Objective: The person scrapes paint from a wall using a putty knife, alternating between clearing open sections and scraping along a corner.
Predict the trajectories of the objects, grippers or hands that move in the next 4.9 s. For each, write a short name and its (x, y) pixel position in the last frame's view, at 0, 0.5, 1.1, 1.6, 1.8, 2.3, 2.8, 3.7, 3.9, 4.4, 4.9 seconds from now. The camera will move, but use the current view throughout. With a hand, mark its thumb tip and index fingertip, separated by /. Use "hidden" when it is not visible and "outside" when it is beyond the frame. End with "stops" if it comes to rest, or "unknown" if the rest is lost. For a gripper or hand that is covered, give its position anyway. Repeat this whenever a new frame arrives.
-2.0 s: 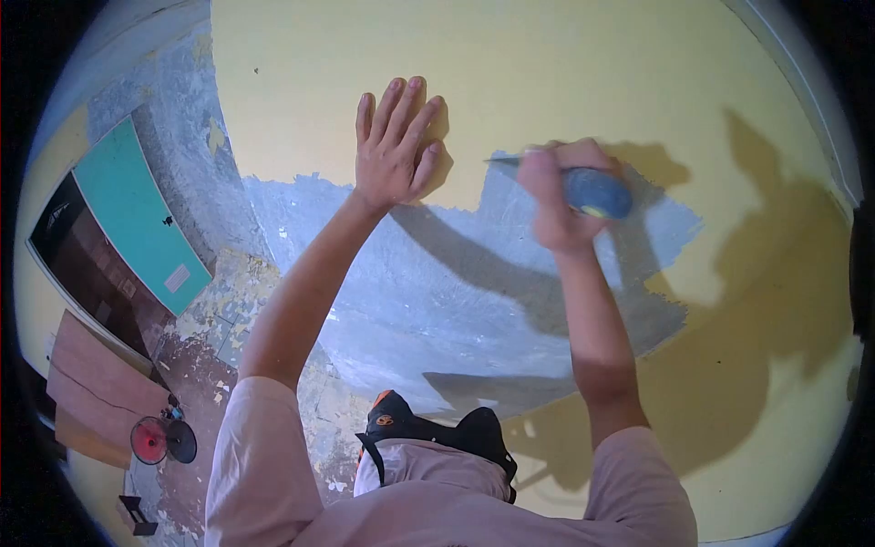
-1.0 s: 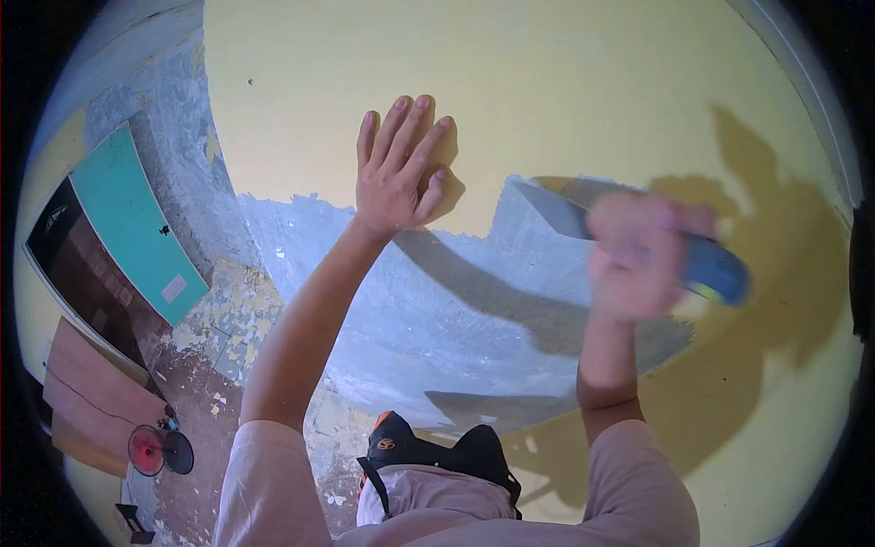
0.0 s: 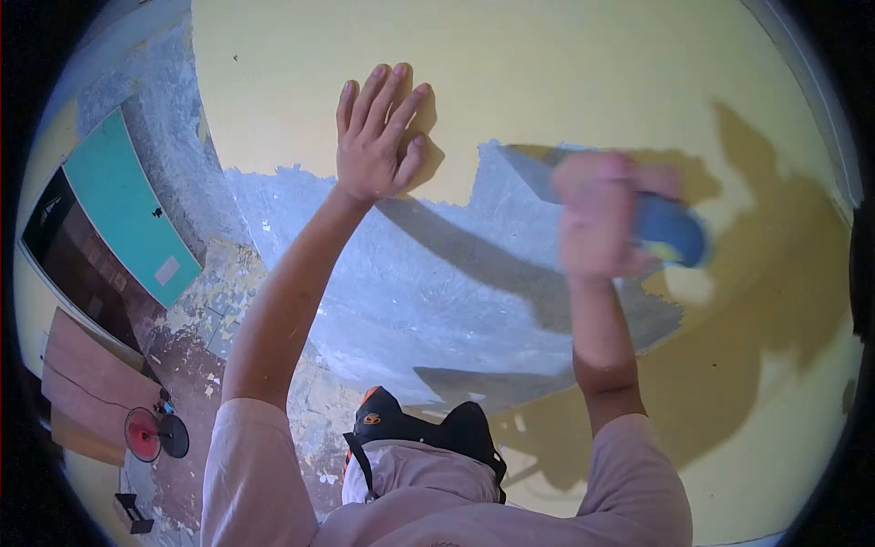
putty knife with blue-grey and yellow handle: (615, 205) (630, 192) (707, 170) (672, 171) (677, 179) (666, 170) (659, 172) (688, 185) (651, 167) (671, 217) (716, 207)
right hand: (600, 170)/(600, 152) (665, 172)/(654, 199) (734, 120)/(716, 158) (624, 121)/(642, 153) (699, 153)/(692, 175) (675, 127)/(664, 169) (644, 140)/(654, 165) (645, 149)/(669, 165) (635, 126)/(654, 156) (623, 151)/(631, 196) (655, 134)/(669, 176)

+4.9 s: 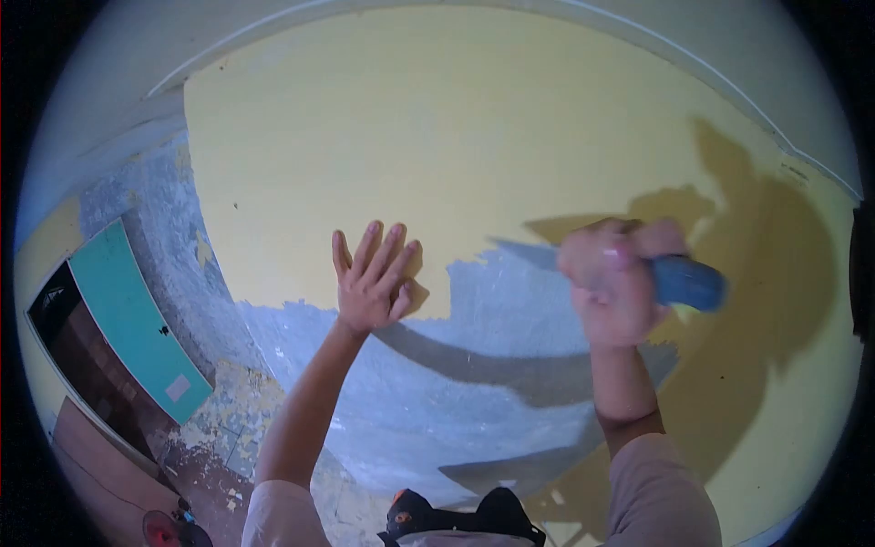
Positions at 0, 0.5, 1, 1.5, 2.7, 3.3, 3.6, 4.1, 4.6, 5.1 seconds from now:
putty knife with blue-grey and yellow handle: (615, 269) (549, 269) (534, 279) (471, 317) (629, 308) (557, 366) (601, 470) (712, 443) (789, 336) (769, 305)
left hand: (403, 280)/(410, 241) (404, 278)/(413, 240) (402, 278)/(412, 241) (399, 277)/(411, 241) (404, 286)/(408, 247) (405, 299)/(402, 259) (433, 393)/(422, 365) (600, 394)/(618, 377) (644, 314)/(667, 292) (639, 314)/(663, 290)
right hand: (550, 237)/(572, 262) (496, 241)/(514, 262) (477, 265)/(496, 280) (467, 307)/(483, 315) (647, 284)/(635, 300) (535, 349)/(543, 362) (608, 462)/(598, 457) (717, 420)/(722, 423) (804, 311)/(801, 329) (789, 283)/(785, 302)

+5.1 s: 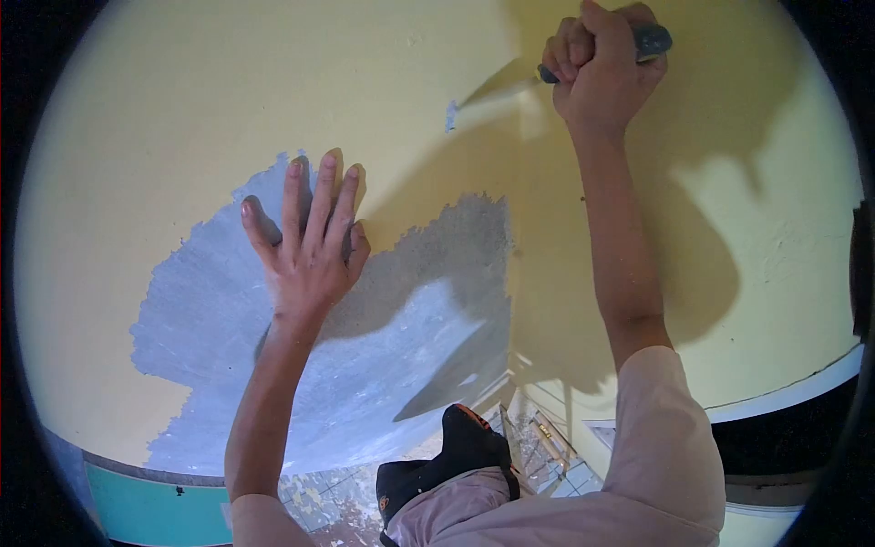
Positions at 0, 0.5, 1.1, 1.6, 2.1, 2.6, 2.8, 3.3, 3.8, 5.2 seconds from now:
putty knife with blue-grey and yellow handle: (581, 64) (533, 84) (534, 132) (509, 163) (543, 163) (550, 190) (527, 203) (480, 216) (506, 220) (548, 171)
right hand: outside/(624, 42) (530, 19)/(560, 48) (556, 78)/(548, 96) (553, 117)/(511, 129) (528, 150)/(553, 157) (511, 180)/(535, 171) (524, 175)/(519, 184) (473, 181)/(474, 191) (529, 185)/(545, 206) (573, 140)/(594, 175)

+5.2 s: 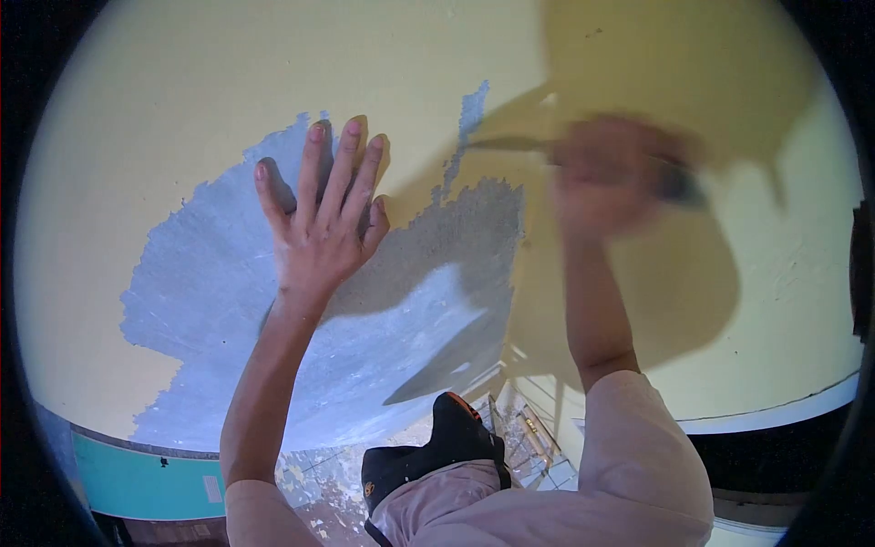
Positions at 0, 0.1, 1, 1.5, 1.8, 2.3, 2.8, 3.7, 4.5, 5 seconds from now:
putty knife with blue-grey and yellow handle: (595, 160) (552, 161) (584, 58) (545, 35) (527, 26) (502, 27) (478, 13) (347, 74) (441, 112) (374, 70)
right hand: (623, 133)/(639, 171) (571, 107)/(582, 141) outside/(619, 27) outside/(661, 10) outside outside outside outside/(373, 30) (420, 32)/(446, 11) outside

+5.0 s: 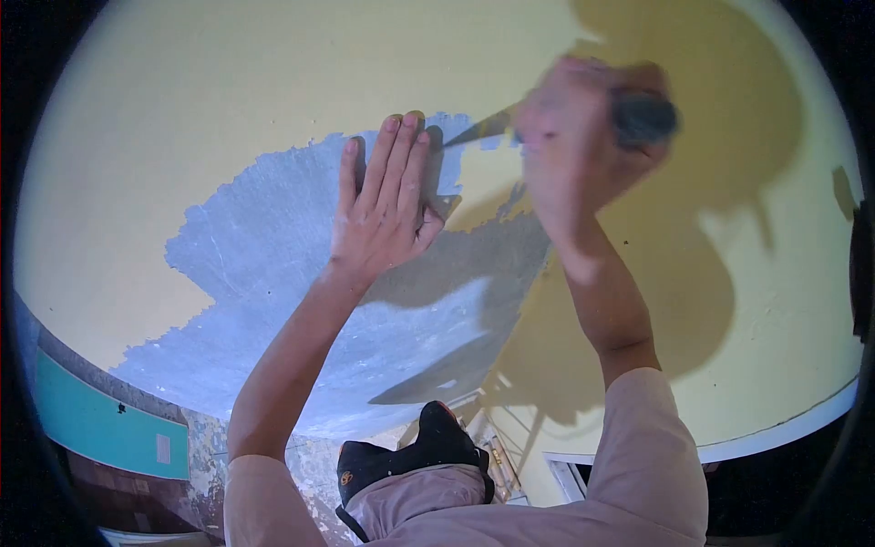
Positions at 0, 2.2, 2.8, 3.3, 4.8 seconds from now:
putty knife with blue-grey and yellow handle: (581, 127) (626, 143) (632, 146) (706, 150) (666, 156)
left hand: (417, 204)/(415, 133) (430, 201)/(432, 136) (431, 201)/(434, 136) (444, 198)/(455, 133) unknown
right hand: (590, 67)/(597, 91) (654, 119)/(633, 117) (655, 119)/(657, 128) (699, 117)/(674, 114) (679, 132)/(670, 144)

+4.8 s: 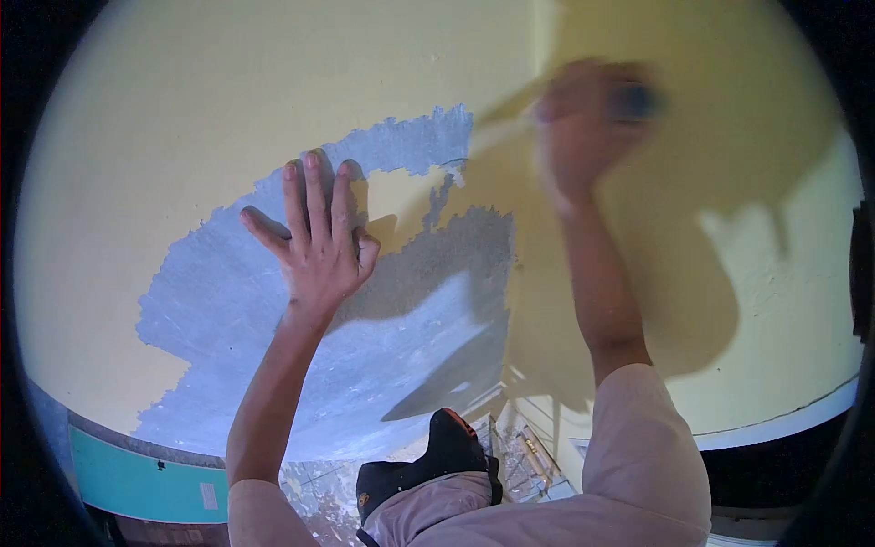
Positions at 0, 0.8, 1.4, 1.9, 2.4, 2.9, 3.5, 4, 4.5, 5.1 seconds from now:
putty knife with blue-grey and yellow handle: (577, 111) (566, 159) (514, 161) (432, 214) (453, 186) (507, 214) (492, 262) (402, 278) (412, 287) (423, 261)
right hand: (586, 74)/(579, 93) (588, 88)/(606, 132) (393, 167)/(403, 135) (443, 145)/(463, 157) (506, 146)/(508, 142) (468, 218)/(475, 191) (498, 247)/(486, 247) (403, 260)/(411, 263) (434, 278)/(452, 288) (441, 233)/(449, 241)

